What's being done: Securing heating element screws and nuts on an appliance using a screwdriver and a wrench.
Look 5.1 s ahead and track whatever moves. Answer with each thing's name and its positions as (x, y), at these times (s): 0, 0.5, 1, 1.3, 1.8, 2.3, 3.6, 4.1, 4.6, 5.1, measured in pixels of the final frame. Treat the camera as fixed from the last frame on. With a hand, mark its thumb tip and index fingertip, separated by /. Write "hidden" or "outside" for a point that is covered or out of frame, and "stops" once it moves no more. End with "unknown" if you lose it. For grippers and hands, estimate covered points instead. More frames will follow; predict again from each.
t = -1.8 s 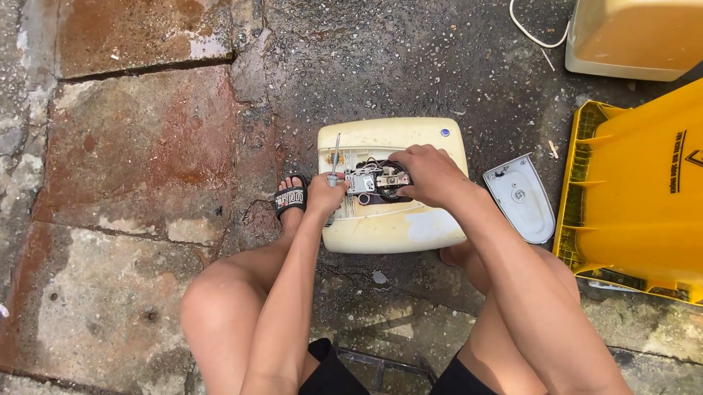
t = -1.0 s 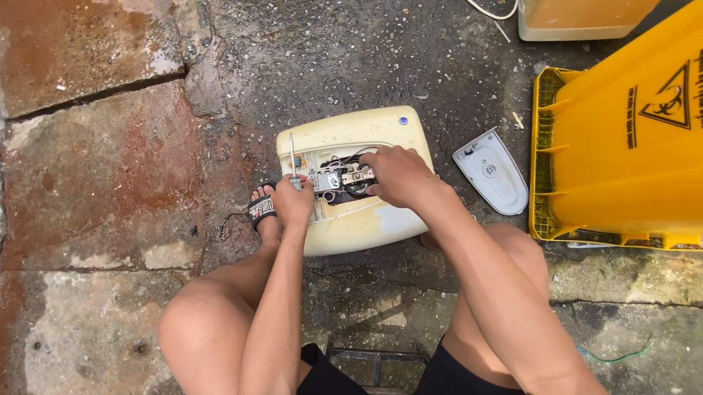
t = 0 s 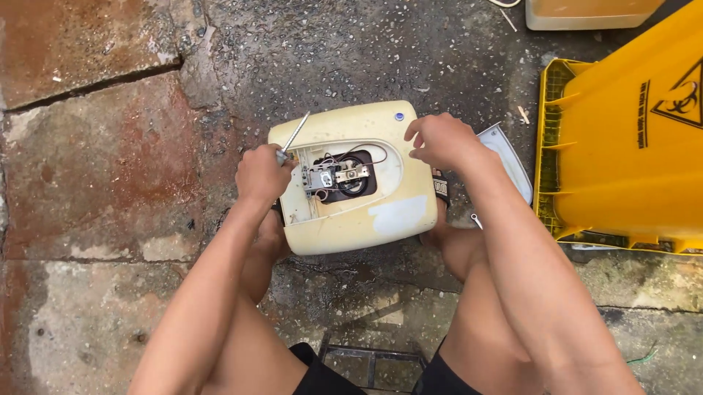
grey-handled screwdriver: (285, 150) (341, 151) (346, 153) (345, 149) (345, 149) (346, 151) (341, 170) (350, 187) (346, 186) (344, 181)
metal thermostat and heating element assembly: (335, 177) (347, 178) (349, 180) (350, 179) (350, 180) (351, 179) (351, 181) (345, 171) stops
left hand: (288, 166)/(282, 161) (340, 163)/(343, 148) (346, 165)/(346, 161) (346, 160)/(346, 158) (346, 163)/(345, 162) (347, 163)/(346, 162) (339, 177)/(349, 165) (352, 199)/(337, 191) (352, 192)/(335, 188) (350, 190)/(337, 183)
right hand: (418, 156)/(412, 143) (379, 168)/(372, 160) (375, 170)/(370, 169) (372, 160)/(368, 160) (368, 161)/(365, 163) (370, 159)/(367, 161) (375, 169)/(372, 168) (365, 191)/(372, 183) stops

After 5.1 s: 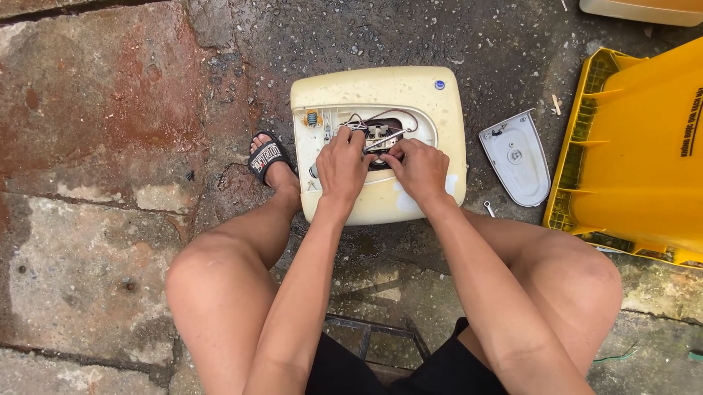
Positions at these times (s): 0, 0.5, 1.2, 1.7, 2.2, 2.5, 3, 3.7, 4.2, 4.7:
grey-handled screwdriver: (367, 147) (368, 141) (366, 139) (366, 135) (366, 136) (356, 141) (317, 139) (322, 137) stops
metal thermostat and heating element assembly: (372, 138) (373, 144) (374, 142) (373, 142) (373, 143) (372, 144) (364, 141) (355, 146) stops
left hand: (372, 158)/(359, 149) (373, 157)/(360, 142) (373, 153)/(358, 138) (374, 153)/(359, 137) (374, 154)/(359, 139) (357, 152)/(356, 142) (329, 145)/(322, 141) (334, 150)/(329, 150) stops
right hand: (390, 160)/(393, 157) (391, 157)/(399, 146) (389, 154)/(397, 146) (391, 155)/(398, 149) (391, 155)/(398, 148) (396, 160)/(399, 150) (388, 157)/(380, 135) (353, 160)/(343, 130) stops

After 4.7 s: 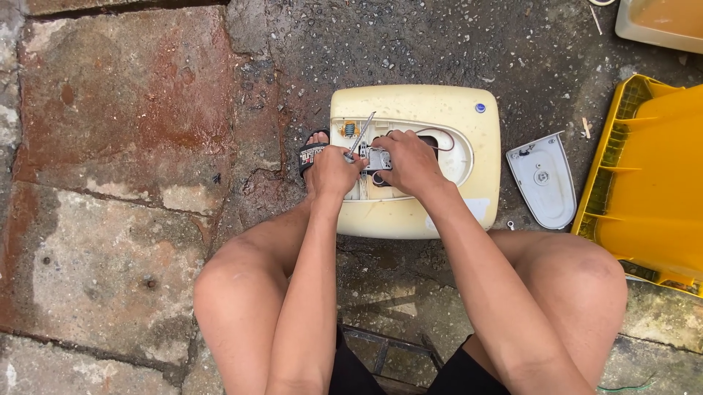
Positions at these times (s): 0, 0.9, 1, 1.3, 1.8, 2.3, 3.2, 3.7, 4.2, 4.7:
grey-handled screwdriver: (351, 151) (350, 152) (350, 152) (343, 149) (399, 157) (625, 119) (542, 144) (541, 141) (555, 89) (552, 180)
metal thermostat and heating element assembly: (384, 159) (383, 160) (383, 160) (388, 159) (414, 183) stops
small metal screw: hidden hidden hidden hidden hidden hidden hidden (522, 142) (517, 88) (462, 173)
left hand: (359, 165)/(358, 165) (361, 164)/(358, 163) (360, 165)/(358, 164) (358, 156)/(354, 162) (450, 133)/(459, 139) (521, 141)/(497, 104) (509, 132)/(512, 113) (507, 136)/(507, 117) (463, 141)/(460, 111) (459, 176)/(460, 156)
right hand: (384, 174)/(376, 146) (383, 176)/(375, 148) (384, 177)/(376, 148) (395, 165)/(389, 131) (419, 206)/(425, 172) (591, 149)/(615, 109) (527, 144)/(530, 143) (528, 143)/(527, 145) (519, 97)/(522, 94) (479, 189)/(484, 175)

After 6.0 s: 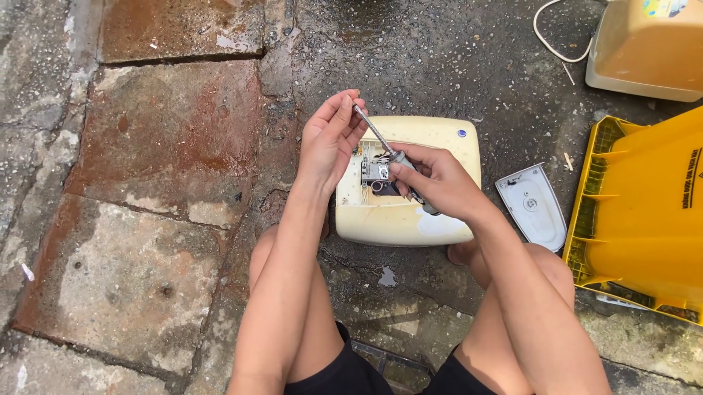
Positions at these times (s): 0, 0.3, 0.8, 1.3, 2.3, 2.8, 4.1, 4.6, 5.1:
grey-handled screwdriver: (397, 157) (416, 146) (459, 130) (439, 155) (438, 173) (431, 154) (378, 150) (377, 155) (373, 160)
small metal screw: (355, 106) (354, 95) (351, 97) (383, 112) (380, 135) (364, 148) hidden hidden hidden
left hand: (347, 99)/(354, 92) (344, 95)/(350, 89) (343, 100)/(348, 96) (370, 106)/(377, 103) (379, 133)/(379, 131) (360, 152)/(360, 146) (363, 188)/(364, 191) (365, 183)/(369, 160) (376, 175)/(370, 143)
right hand: (399, 169)/(386, 147) (417, 162)/(409, 134) (460, 139)/(452, 114) (442, 165)/(426, 138) (443, 173)/(438, 163) (483, 161)/(468, 129) (372, 162)/(376, 145) (374, 169)/(376, 151) (385, 168)/(379, 152)

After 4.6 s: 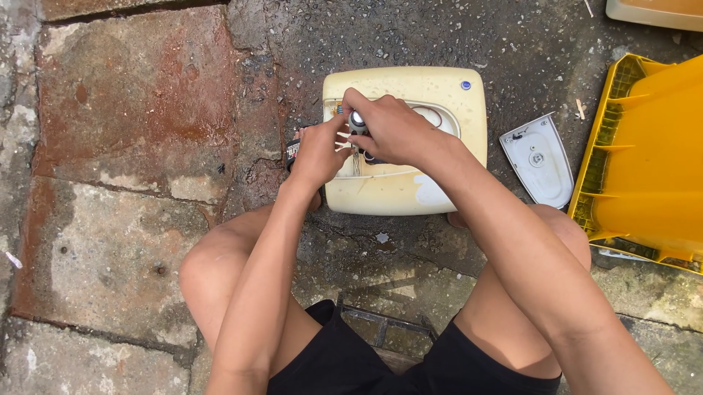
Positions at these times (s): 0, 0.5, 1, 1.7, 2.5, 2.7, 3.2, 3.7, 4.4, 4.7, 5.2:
grey-handled screwdriver: (357, 123) (352, 130) (364, 126) (349, 139) (339, 147) (337, 149) (345, 137) (348, 140) (352, 143) hidden hidden
left hand: (348, 153)/(350, 126) (358, 145)/(348, 108) (370, 143)/(370, 129) (367, 142)/(354, 130) (373, 152)/(357, 112) (354, 157)/(345, 131) (356, 157)/(349, 123) (356, 154)/(352, 126) (368, 162)/(345, 126) (366, 163)/(352, 125) (358, 160)/(352, 126)
right hand: (354, 140)/(355, 117) (366, 139)/(358, 119) (375, 136)/(381, 120) (354, 141)/(354, 131) (344, 130)/(354, 124) (338, 146)/(346, 125) (356, 144)/(357, 123) (347, 152)/(364, 126) (352, 148)/(359, 122) (343, 145)/(356, 127) (354, 148)/(372, 124)

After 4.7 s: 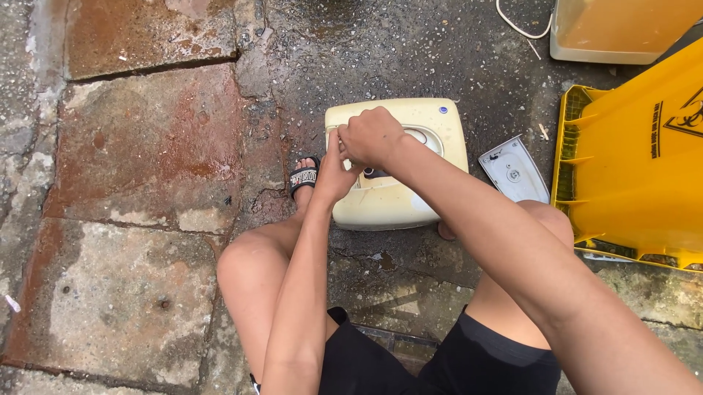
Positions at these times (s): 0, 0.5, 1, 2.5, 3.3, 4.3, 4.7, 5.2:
grey-handled screwdriver: hidden hidden hidden hidden hidden hidden (356, 150) (377, 123)
left hand: (365, 166)/(353, 136) (359, 163)/(353, 136) (363, 165)/(344, 126) (308, 116)/(308, 102) (307, 119)/(307, 107) (312, 128)/(315, 115) (359, 166)/(356, 161) (356, 150)/(351, 148)
right hand: (346, 150)/(356, 137) (355, 154)/(368, 135) (342, 142)/(356, 134) (360, 162)/(355, 139) (356, 149)/(359, 144) (351, 157)/(352, 147) (361, 161)/(360, 144) (377, 137)/(376, 113)

